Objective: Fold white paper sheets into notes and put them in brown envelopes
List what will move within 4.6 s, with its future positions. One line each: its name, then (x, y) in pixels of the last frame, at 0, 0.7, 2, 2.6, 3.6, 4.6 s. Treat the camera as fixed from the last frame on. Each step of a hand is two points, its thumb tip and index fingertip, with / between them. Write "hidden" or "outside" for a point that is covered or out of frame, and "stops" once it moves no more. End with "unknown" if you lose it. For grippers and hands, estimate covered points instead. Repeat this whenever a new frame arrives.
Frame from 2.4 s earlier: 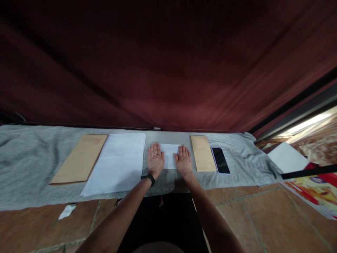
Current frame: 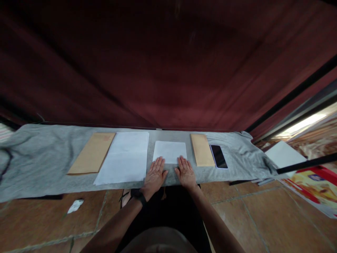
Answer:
folded white paper sheet: (170, 153) (170, 152) (174, 160) stops
left hand: (166, 171)/(164, 161) (158, 157)/(157, 154) (160, 161)/(157, 149) (159, 162)/(156, 151) (175, 158)/(175, 150) (175, 186)/(176, 175)
right hand: (176, 169)/(179, 159) (179, 170)/(182, 160) (184, 168)/(177, 170) (173, 173)/(170, 164) (177, 178)/(172, 173) (172, 168)/(170, 161)

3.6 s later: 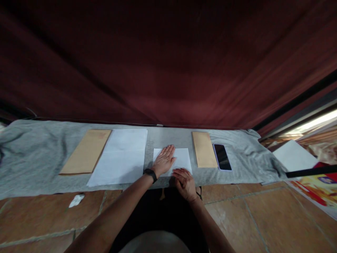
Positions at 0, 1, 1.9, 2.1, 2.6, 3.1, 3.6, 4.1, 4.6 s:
left hand: (174, 159)/(175, 149) (173, 189)/(175, 177) (173, 168)/(174, 156) (172, 163)/(173, 152) (170, 161)/(172, 152) (172, 165)/(174, 156) (171, 168)/(173, 158) (170, 167)/(172, 157) (166, 166)/(164, 155)
right hand: (176, 180)/(171, 175) (171, 169)/(169, 161) (176, 163)/(176, 154) (177, 163)/(178, 154) (171, 159)/(171, 152) (176, 161)/(178, 152) (179, 163)/(181, 154) (173, 164)/(174, 154) (180, 165)/(184, 155)

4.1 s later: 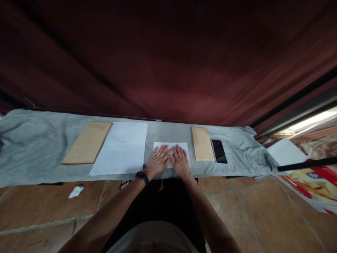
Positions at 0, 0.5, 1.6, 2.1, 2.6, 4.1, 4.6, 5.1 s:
left hand: (169, 160)/(172, 151) (166, 158)/(164, 148) (173, 157)/(176, 148) (172, 159)/(174, 149) (169, 178)/(173, 168) (175, 167)/(175, 158) (172, 156)/(172, 145) (167, 164)/(168, 154)
right hand: (172, 157)/(174, 148) (179, 158)/(183, 149) (172, 169)/(174, 159) (181, 168)/(185, 158) (169, 165)/(169, 156) (176, 178)/(174, 167) (176, 177)/(176, 165) (177, 173)/(180, 161)

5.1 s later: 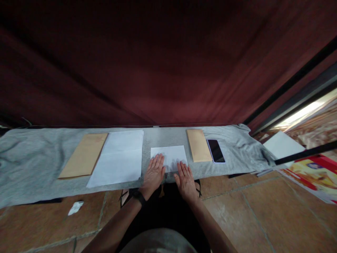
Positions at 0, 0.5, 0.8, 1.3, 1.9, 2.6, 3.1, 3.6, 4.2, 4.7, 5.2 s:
folded white paper sheet: (168, 159) (169, 159) (169, 159) (169, 159) (168, 159) (168, 159) (172, 137) (165, 158) stops
left hand: (165, 169)/(165, 158) (165, 178)/(163, 165) (171, 169)/(172, 159) (172, 158)/(171, 148) (168, 179)/(172, 168) (166, 185)/(167, 171) (161, 178)/(158, 165) (152, 173)/(153, 161) (179, 158)/(180, 149) (167, 155)/(166, 146) (163, 181)/(165, 170)
right hand: (176, 177)/(178, 165) (181, 177)/(184, 166) (174, 177)/(174, 166) (171, 181)/(169, 171) (179, 165)/(184, 156) (182, 162)/(186, 161) (187, 148)/(185, 145) (178, 173)/(171, 170) (179, 178)/(173, 169) stops

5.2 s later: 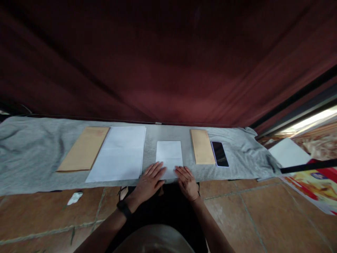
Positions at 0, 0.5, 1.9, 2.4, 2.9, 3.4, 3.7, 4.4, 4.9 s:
left hand: (163, 182)/(166, 170) (160, 177)/(164, 175) (158, 155)/(156, 155) (158, 153)/(156, 154) (158, 152)/(156, 151) (158, 151)/(155, 149) stops
right hand: (180, 180)/(174, 171) (180, 179)/(176, 175) (180, 155)/(181, 157) (179, 153)/(182, 156) (179, 152)/(182, 155) (179, 150)/(182, 153) (179, 150)/(182, 150) (180, 150)/(181, 148) (168, 158)/(168, 150)

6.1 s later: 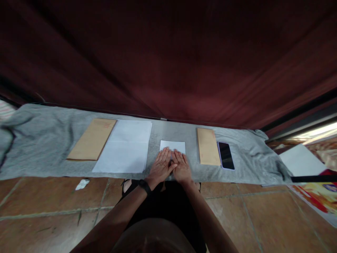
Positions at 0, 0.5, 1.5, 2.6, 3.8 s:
left hand: (175, 165)/(171, 152) (170, 165)/(164, 153) (168, 156)/(166, 145) (167, 162)/(171, 153) (176, 155)/(176, 145)
right hand: (172, 163)/(172, 153) (180, 162)/(183, 153) (179, 153)/(181, 144) (170, 163)/(171, 153) (180, 164)/(181, 154)

